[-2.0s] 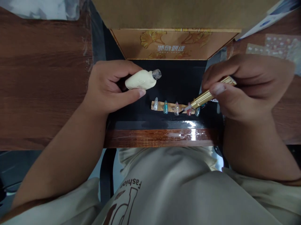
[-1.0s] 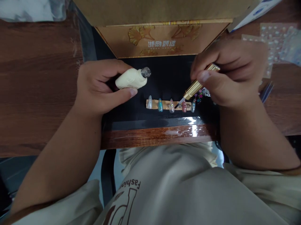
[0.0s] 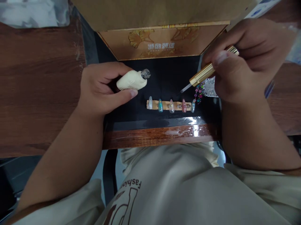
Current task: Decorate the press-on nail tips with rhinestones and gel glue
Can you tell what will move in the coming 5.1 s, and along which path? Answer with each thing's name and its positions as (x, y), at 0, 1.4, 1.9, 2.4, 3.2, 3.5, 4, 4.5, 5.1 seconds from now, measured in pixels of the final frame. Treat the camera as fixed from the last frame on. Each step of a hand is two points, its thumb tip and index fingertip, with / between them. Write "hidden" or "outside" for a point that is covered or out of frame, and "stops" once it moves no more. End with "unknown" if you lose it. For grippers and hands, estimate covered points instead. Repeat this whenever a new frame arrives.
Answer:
cream gel glue bottle: (132, 80) (135, 83) (139, 87) (135, 84) (134, 82) stops
gold-handled applicator brush cap: (210, 69) (224, 46) (184, 67) (243, 49) (204, 83) (203, 84) (204, 83) (203, 86) (211, 77)
left hand: (140, 96)/(138, 81) (142, 96)/(142, 85) (145, 95)/(146, 88) (142, 95)/(145, 86) (138, 96)/(141, 78) stops
right hand: (215, 57)/(200, 65) (249, 33)/(220, 34) (186, 73)/(182, 63) (268, 29)/(232, 49) (199, 76)/(200, 81) (199, 75)/(198, 81) (198, 75)/(199, 80) (197, 76)/(198, 82) (205, 64)/(204, 73)

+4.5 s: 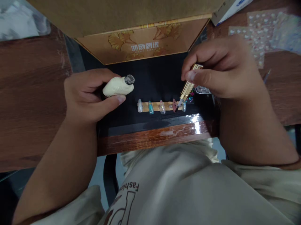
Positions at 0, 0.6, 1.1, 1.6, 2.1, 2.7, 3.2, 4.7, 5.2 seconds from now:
gold-handled applicator brush cap: (189, 86) (195, 76) (192, 77) (204, 88) (205, 92) (204, 99) (207, 97) (197, 95) (196, 94)
left hand: (127, 99)/(126, 83) (127, 99)/(125, 83) (126, 98)/(123, 83) (124, 97)/(120, 84) (125, 96)/(121, 78) (124, 99)/(118, 78) (125, 98)/(120, 80) (126, 97)/(123, 81) (126, 99)/(122, 81)
right hand: (182, 76)/(185, 82) (185, 65)/(189, 73) (182, 67)/(197, 80) (199, 81)/(205, 91) (204, 90)/(202, 93) (205, 102)/(196, 99) (208, 97)/(203, 95) (198, 92)/(195, 91) (196, 90)/(194, 91)

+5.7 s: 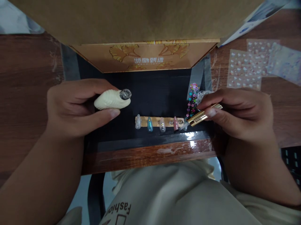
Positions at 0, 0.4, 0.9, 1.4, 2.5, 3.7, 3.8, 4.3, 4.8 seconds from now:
gold-handled applicator brush cap: (202, 116) (207, 118) (206, 113) (210, 115) (209, 113) (217, 112) (214, 114) (212, 122) (211, 117)
right hand: (201, 112)/(200, 112) (207, 113)/(204, 116) (208, 109)/(204, 110) (211, 110)/(208, 111) (211, 108)/(208, 109) (216, 108)/(214, 112) (214, 110)/(211, 113) (214, 122)/(209, 125) (215, 115)/(207, 118)

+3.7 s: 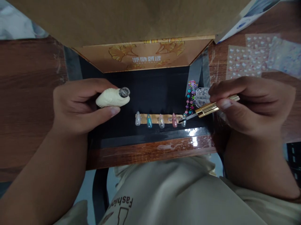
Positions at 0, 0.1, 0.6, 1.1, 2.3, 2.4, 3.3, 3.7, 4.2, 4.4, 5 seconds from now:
gold-handled applicator brush cap: (213, 108) (209, 110) (207, 116) (206, 111) (210, 104) (210, 104) (211, 120) (214, 115) (212, 112) (212, 110) (207, 108)
right hand: (212, 104)/(210, 107) (210, 105)/(207, 108) (209, 116)/(204, 120) (209, 110)/(203, 113) (208, 98)/(208, 105) (206, 102)/(208, 107) (213, 124)/(222, 130) (219, 116)/(209, 118) unknown

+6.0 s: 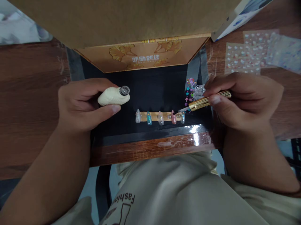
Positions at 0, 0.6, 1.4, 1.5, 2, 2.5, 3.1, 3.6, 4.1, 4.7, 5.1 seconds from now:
gold-handled applicator brush cap: (206, 102) (207, 101) (206, 100) (204, 100) (199, 100) (198, 102) (205, 99) (207, 100) (208, 100) (211, 96) (214, 96)
right hand: (206, 99)/(205, 102) (210, 96)/(205, 100) (209, 93)/(201, 97) (206, 92)/(200, 98) (202, 91)/(199, 97) (201, 95)/(198, 101) (208, 91)/(204, 96) (210, 91)/(205, 97) (210, 92)/(206, 98) (215, 86)/(208, 93) (222, 90)/(211, 92)

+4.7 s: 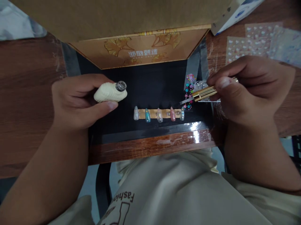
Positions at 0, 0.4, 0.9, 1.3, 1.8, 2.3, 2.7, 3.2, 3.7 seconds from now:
cream gel glue bottle: (111, 92) (110, 93) (112, 94) (109, 95) (113, 98) (113, 99) (111, 95) stops
gold-handled applicator brush cap: (211, 91) (214, 91) (214, 85) hidden (163, 65) (166, 68) (210, 87) (190, 88) (187, 86)
left hand: (119, 106)/(116, 89) (118, 106)/(117, 90) (121, 106)/(120, 97) (118, 107)/(119, 97) (122, 112)/(121, 100) (121, 110)/(123, 100) (120, 107)/(122, 96) (118, 108)/(120, 91) (116, 108)/(117, 91)
right hand: (216, 80)/(208, 88) (222, 85)/(211, 87) (212, 76)/(205, 81) unknown

